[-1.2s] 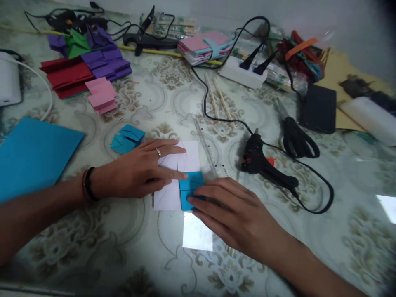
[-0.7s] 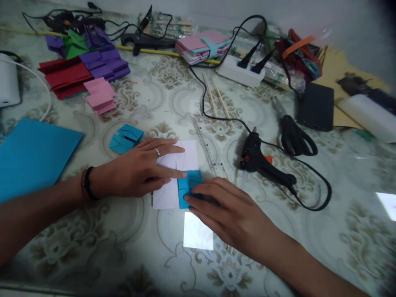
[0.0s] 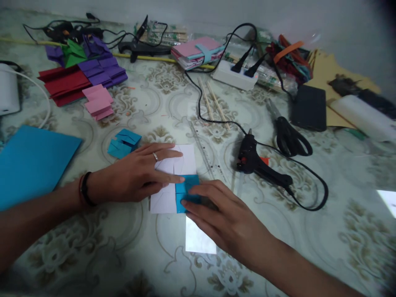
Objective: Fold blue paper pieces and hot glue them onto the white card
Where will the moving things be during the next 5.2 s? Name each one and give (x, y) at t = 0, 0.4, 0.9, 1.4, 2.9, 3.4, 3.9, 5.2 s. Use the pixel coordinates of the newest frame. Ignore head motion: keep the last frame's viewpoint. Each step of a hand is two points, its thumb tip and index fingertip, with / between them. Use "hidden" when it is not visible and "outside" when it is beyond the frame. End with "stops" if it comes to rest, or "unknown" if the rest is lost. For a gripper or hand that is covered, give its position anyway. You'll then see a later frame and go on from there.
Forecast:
white paper card: (174, 179) (173, 179) (174, 178) (174, 179) (176, 190) (182, 200) (178, 242) (178, 216)
folded blue paper square: (187, 192) (187, 192) (187, 192) (187, 193) (195, 199) (204, 197) (202, 227) (197, 197)
left hand: (161, 179)/(183, 182) (160, 178)/(183, 181) (161, 180)/(183, 180) (161, 179)/(183, 180) (165, 178)/(176, 146) (176, 172)/(172, 130) (188, 218)/(184, 212) (182, 191)/(180, 188)
right hand: (192, 212)/(183, 206) (191, 212)/(183, 203) (191, 210)/(184, 205) (193, 208)/(186, 201) (194, 202)/(189, 187) (205, 193)/(199, 176) (195, 207)/(188, 205) (203, 194)/(200, 184)

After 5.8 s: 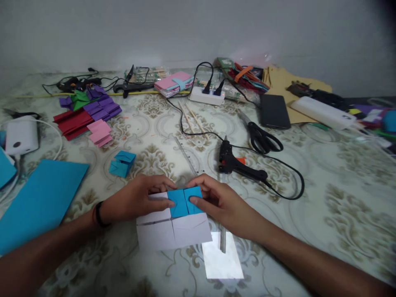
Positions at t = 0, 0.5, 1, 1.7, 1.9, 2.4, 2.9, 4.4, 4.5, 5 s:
white paper card: (172, 220) (171, 224) (170, 233) (169, 219) (170, 221) (165, 235) (163, 223) (164, 229) stops
folded blue paper square: (186, 202) (186, 205) (189, 218) (185, 200) (184, 201) (178, 213) (173, 200) (165, 201) stops
left hand: (175, 205)/(178, 193) (173, 205)/(179, 198) (176, 207)/(168, 212) (170, 192)/(162, 199) (169, 194)/(160, 200) (178, 211)/(169, 209) (175, 192)/(154, 199) (172, 212)/(157, 214) (172, 211)/(158, 214) (174, 206)/(160, 214)
right hand: (189, 198)/(187, 192) (190, 201)/(185, 194) (188, 205)/(194, 212) (189, 204)/(197, 215) (190, 201)/(201, 216) (184, 212)/(198, 223) (184, 204)/(205, 214) (186, 203)/(198, 217) stops

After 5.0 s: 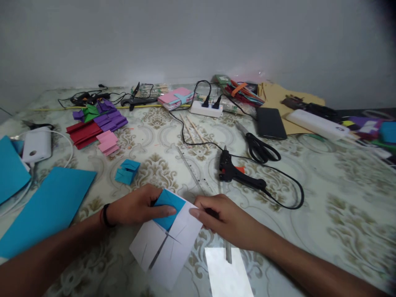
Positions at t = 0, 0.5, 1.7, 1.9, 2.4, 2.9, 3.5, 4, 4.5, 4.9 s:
white paper card: (167, 235) (167, 234) (166, 235) (166, 235) (166, 234) (166, 233) (167, 221) (168, 216) stops
folded blue paper square: (168, 208) (168, 208) (167, 208) (167, 208) (167, 208) (167, 207) (164, 198) (162, 193) (160, 194) (160, 197)
black hot glue gun: (228, 168) (228, 168) (228, 168) (228, 168) (228, 168) (228, 168) (228, 168) (225, 170) (221, 160) (222, 182)
left hand: (177, 213)/(163, 221) (176, 211)/(166, 219) (176, 212)/(166, 218) (176, 212)/(167, 218) (176, 211)/(166, 217) (175, 210)/(162, 216) (172, 198)/(166, 206) (170, 191)/(164, 199) (170, 193)/(169, 182) (169, 192)/(169, 184)
right hand: (188, 209)/(202, 224) (189, 209)/(203, 223) (189, 210)/(202, 223) (189, 209)/(203, 223) (189, 211)/(202, 223) (226, 176)/(217, 179) (238, 167)/(236, 163) (234, 178)/(239, 173) (232, 173)/(229, 159) (212, 183)/(221, 191)

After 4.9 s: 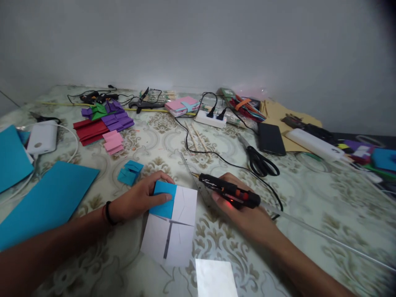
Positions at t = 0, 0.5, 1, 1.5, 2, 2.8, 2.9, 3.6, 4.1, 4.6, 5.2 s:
black hot glue gun: (229, 191) (217, 202) (217, 202) (216, 202) (216, 204) (216, 210) (215, 211) (215, 216) (215, 217) (216, 220) (222, 219)
right hand: (215, 191)/(223, 200) (202, 204)/(218, 215) (201, 204)/(218, 214) (201, 203)/(218, 214) (201, 205)/(217, 216) (202, 215)/(207, 217) (202, 216)/(206, 217) (204, 219)/(203, 219) (203, 222)/(212, 229) (206, 224)/(211, 227) (216, 228)/(210, 215)

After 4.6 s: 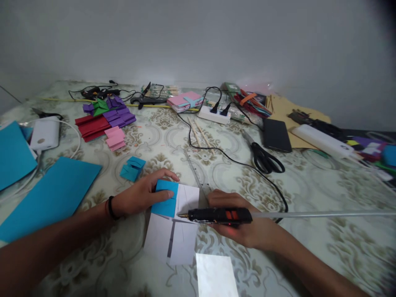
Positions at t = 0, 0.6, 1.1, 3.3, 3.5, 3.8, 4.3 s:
white paper card: (173, 220) (173, 220) (173, 220) (173, 225) (174, 227) (174, 229) (174, 230)
folded blue paper square: (165, 198) (164, 198) (165, 198) (165, 202) (166, 205) stops
black hot glue gun: (220, 216) (226, 215) (233, 212) hidden hidden (226, 201) (226, 203)
left hand: (174, 194)/(177, 183) (174, 194)/(178, 183) (175, 193)/(177, 184) (175, 197)/(178, 189) (174, 199)/(179, 191) stops
right hand: (209, 220)/(214, 223) (219, 223)/(212, 211) (228, 220)/(220, 205) unknown

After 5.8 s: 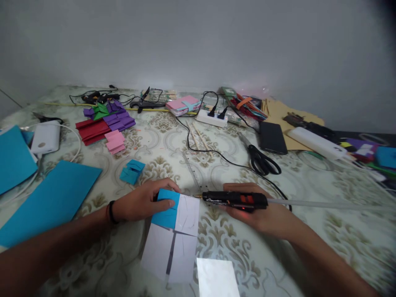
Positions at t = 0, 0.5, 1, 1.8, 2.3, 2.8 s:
black hot glue gun: (235, 200) (234, 202) (234, 205) (222, 218) (225, 214) (230, 205)

